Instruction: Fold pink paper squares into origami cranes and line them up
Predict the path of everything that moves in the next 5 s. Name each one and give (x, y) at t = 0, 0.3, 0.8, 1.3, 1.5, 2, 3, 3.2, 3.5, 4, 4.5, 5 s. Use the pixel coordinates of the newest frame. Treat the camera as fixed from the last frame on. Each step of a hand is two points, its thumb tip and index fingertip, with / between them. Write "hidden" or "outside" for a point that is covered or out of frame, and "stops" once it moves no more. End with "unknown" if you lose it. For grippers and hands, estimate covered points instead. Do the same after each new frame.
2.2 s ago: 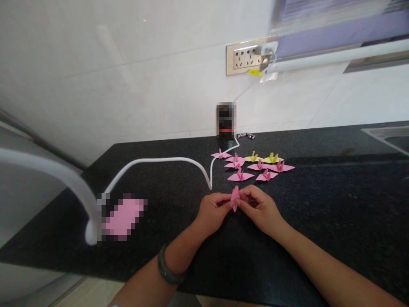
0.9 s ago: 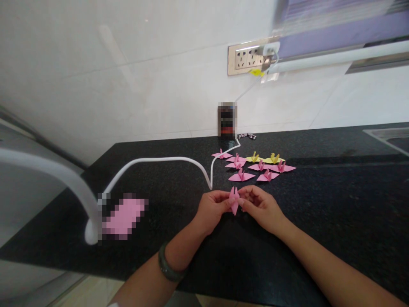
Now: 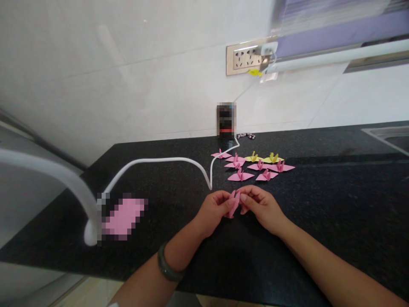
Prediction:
left hand: (236, 199)/(237, 203) (236, 201)/(238, 203) (237, 201)/(237, 204) (238, 204)/(238, 208) (237, 203)/(238, 206) (235, 200)/(236, 204) (234, 198)/(236, 201) (238, 205)/(234, 186) (234, 202)/(229, 197) (235, 201)/(235, 195) (235, 200)/(235, 204) (230, 196)/(238, 207)
right hand: (241, 197)/(237, 196) (242, 198)/(236, 197) (243, 197)/(238, 198) (241, 204)/(239, 203) (242, 205)/(239, 204) (242, 207)/(236, 206) (241, 198)/(237, 200) (239, 200)/(232, 198) (237, 205)/(232, 200) (237, 205)/(235, 192) (239, 205)/(241, 210) (241, 200)/(241, 207)

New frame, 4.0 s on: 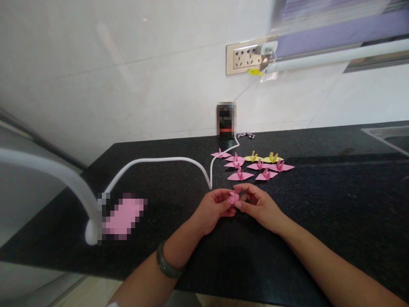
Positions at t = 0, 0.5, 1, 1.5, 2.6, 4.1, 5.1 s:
pink origami crane: (233, 199) (235, 201) (235, 200) (236, 199) (233, 192) (212, 164) (217, 173)
pink paper square: (123, 217) (123, 217) (123, 217) (123, 217) (123, 217) (123, 217) (205, 246)
left hand: (234, 200)/(235, 194) (235, 199)/(235, 203) (230, 196)/(237, 206) (230, 196)/(236, 205) (221, 190)/(221, 194) (93, 286)/(99, 290) (203, 282)/(214, 274)
right hand: (237, 205)/(235, 192) (238, 204)/(241, 210) (240, 199)/(240, 207) (241, 199)/(243, 206) (246, 189)/(249, 205) (216, 156)/(222, 160) (241, 269)/(238, 257)

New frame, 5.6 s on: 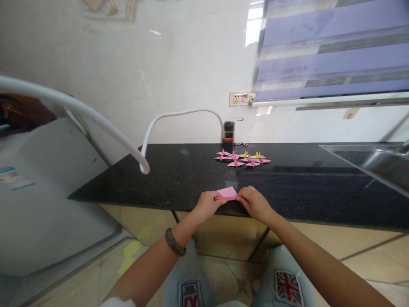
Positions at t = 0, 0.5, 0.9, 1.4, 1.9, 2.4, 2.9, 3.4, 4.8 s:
pink paper square: (228, 194) (231, 201) (231, 202) (231, 206) (229, 219) (232, 232) (234, 233) (235, 234) (235, 241)
left hand: (225, 201)/(225, 203) (224, 203)/(223, 203) (222, 199)/(223, 201) (222, 202)/(222, 203) (223, 219)/(214, 216) (228, 227)/(226, 222) (234, 231)/(232, 225) (230, 228)/(232, 224) (230, 232)/(232, 243)
right hand: (238, 199)/(237, 202) (241, 201)/(243, 205) (240, 201)/(239, 202) (239, 204)/(239, 207) (241, 217)/(240, 220) (242, 221)/(242, 214) (245, 219)/(241, 213) (238, 226)/(237, 220) (241, 221)/(240, 229)

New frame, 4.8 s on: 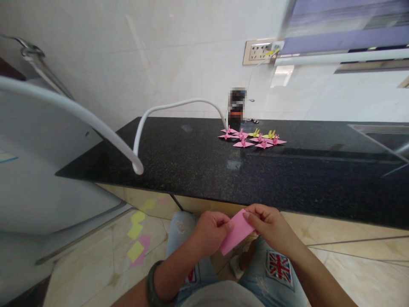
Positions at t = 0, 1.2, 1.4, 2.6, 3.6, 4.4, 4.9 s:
pink paper square: (236, 231) (233, 226) (234, 222) (237, 230) (234, 218) (233, 212) (234, 211)
left hand: (232, 224)/(233, 234) (231, 211)/(234, 219) (229, 207)/(233, 215) (232, 207)/(233, 211) (228, 197)/(237, 197) (226, 198)/(239, 202) (234, 204)/(244, 206)
right hand: (246, 213)/(243, 220) (241, 207)/(237, 210) (237, 214)/(233, 218) (237, 213)/(237, 220) (242, 211)/(236, 220) (241, 210)/(242, 217) (240, 206)/(242, 214)

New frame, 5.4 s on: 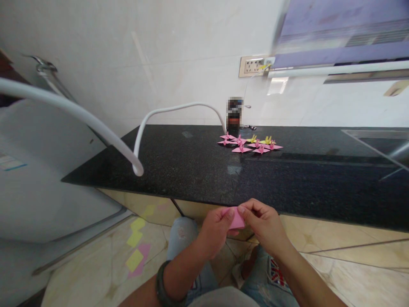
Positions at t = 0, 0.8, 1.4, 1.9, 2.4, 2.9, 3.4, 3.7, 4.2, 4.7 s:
pink paper square: (235, 218) (230, 219) (236, 217) (226, 218) (229, 212) (242, 213) (242, 219) (241, 221) (231, 226) (236, 227)
left hand: (235, 212)/(244, 218) (230, 213)/(235, 215) (234, 216)/(238, 221) (223, 208)/(223, 219) (227, 205)/(229, 214) (230, 207)/(240, 216) (233, 209)/(238, 206) (234, 214)/(238, 207) (229, 215)/(232, 217) (234, 216)/(240, 222)
right hand: (242, 208)/(240, 215) (240, 214)/(238, 221) (246, 210)/(242, 216) (234, 216)/(231, 222) (236, 209)/(236, 221) (247, 200)/(246, 210) (244, 203)/(244, 215) (244, 204)/(244, 216) (238, 224)/(235, 210) (246, 214)/(240, 213)

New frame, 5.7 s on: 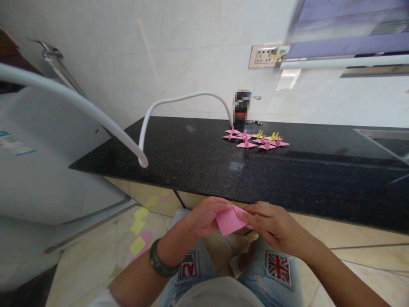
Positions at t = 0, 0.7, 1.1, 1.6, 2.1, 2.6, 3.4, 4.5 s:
pink paper square: (231, 220) (236, 210) (235, 195) (243, 165) (244, 157) (241, 146) (241, 143) (233, 154)
left hand: (233, 208)/(242, 211) (240, 200)/(241, 206) (235, 186)/(235, 190) (241, 163)/(237, 166) (243, 154)/(239, 161) (240, 144)/(238, 152) (235, 143)/(238, 147) (236, 147)/(236, 148)
right hand: (254, 227)/(236, 214) (246, 204)/(245, 205) (245, 190)/(242, 196) (247, 147)/(247, 154) (241, 147)/(245, 154) (252, 152)/(243, 143) (249, 147)/(247, 146) (244, 154)/(236, 150)

